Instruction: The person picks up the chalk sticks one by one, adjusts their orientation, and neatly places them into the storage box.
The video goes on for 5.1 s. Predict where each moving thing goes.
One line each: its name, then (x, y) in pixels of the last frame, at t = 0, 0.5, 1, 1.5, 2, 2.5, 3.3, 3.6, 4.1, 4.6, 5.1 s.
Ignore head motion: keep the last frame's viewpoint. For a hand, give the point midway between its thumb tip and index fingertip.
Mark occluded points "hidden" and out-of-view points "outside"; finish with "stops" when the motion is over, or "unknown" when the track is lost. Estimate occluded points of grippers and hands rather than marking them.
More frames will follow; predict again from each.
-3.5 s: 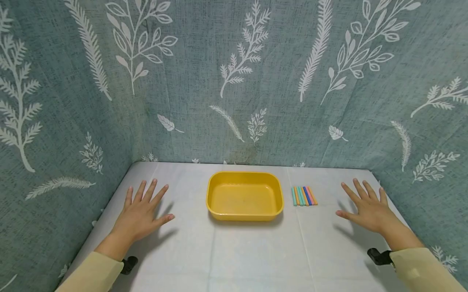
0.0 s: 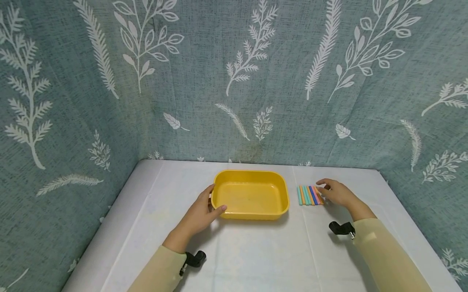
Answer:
orange chalk stick: (320, 195) (320, 195) (319, 195) (319, 193) (322, 194) (324, 205) (324, 205) (323, 205) (317, 203) (301, 199) (277, 195)
right hand: (309, 186) (308, 187) (308, 189) (309, 190) (311, 189) (315, 199) (314, 197) (313, 195) (307, 194) (292, 189) (270, 187)

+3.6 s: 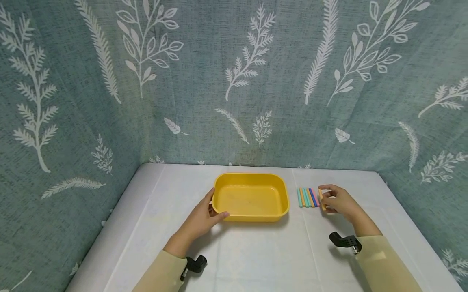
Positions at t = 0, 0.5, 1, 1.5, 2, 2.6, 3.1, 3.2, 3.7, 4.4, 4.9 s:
orange chalk stick: (322, 200) (317, 198) (301, 195) (279, 192) (263, 192) (247, 193) (238, 195) (236, 196) (234, 203) stops
right hand: (312, 192) (307, 190) (293, 186) (271, 185) (256, 185) (240, 186) (231, 189) (229, 190) (226, 197) stops

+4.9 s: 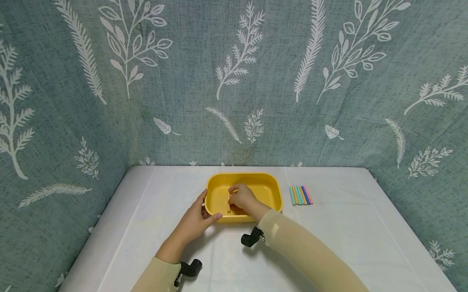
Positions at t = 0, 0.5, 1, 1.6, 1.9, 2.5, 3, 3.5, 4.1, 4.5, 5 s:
right hand: (222, 197) (224, 196) (227, 193) (237, 186) (244, 185) (265, 185) (283, 184) (302, 185) (305, 186) (304, 187) (301, 188)

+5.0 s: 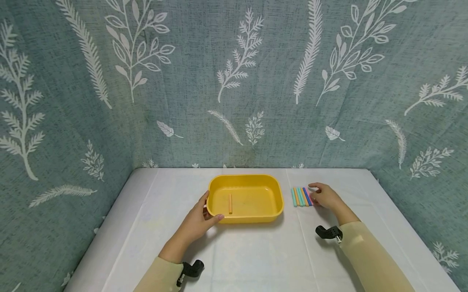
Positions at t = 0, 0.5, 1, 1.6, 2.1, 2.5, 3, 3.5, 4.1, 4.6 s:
pink chalk stick: (310, 196) (310, 195) (311, 196) (313, 197) (314, 198) (313, 197) (307, 191) (296, 184) (276, 180) (257, 183)
right hand: (303, 189) (301, 190) (302, 192) (304, 192) (304, 192) (304, 190) (298, 184) (287, 178) (268, 175) (249, 178)

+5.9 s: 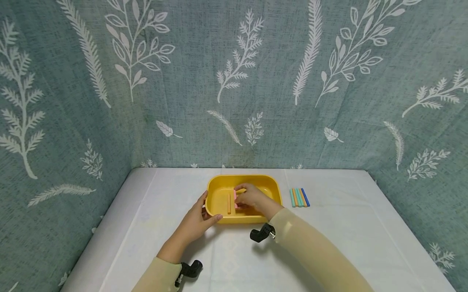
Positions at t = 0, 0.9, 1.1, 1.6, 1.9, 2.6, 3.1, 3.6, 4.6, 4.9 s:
right hand: (228, 196) (227, 198) (227, 198) (227, 198) (227, 198) (226, 198) (230, 196) (238, 191) (268, 182) (277, 181)

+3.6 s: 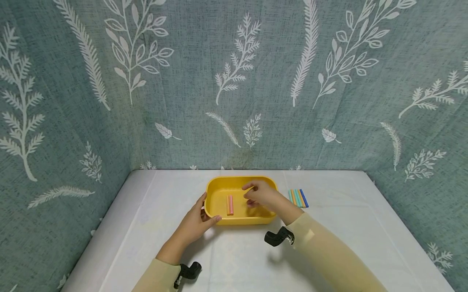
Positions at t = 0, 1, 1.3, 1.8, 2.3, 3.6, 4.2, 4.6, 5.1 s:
right hand: (237, 192) (266, 183) (276, 182) (289, 183) (296, 187) (295, 193) (299, 194) (300, 191) (299, 186)

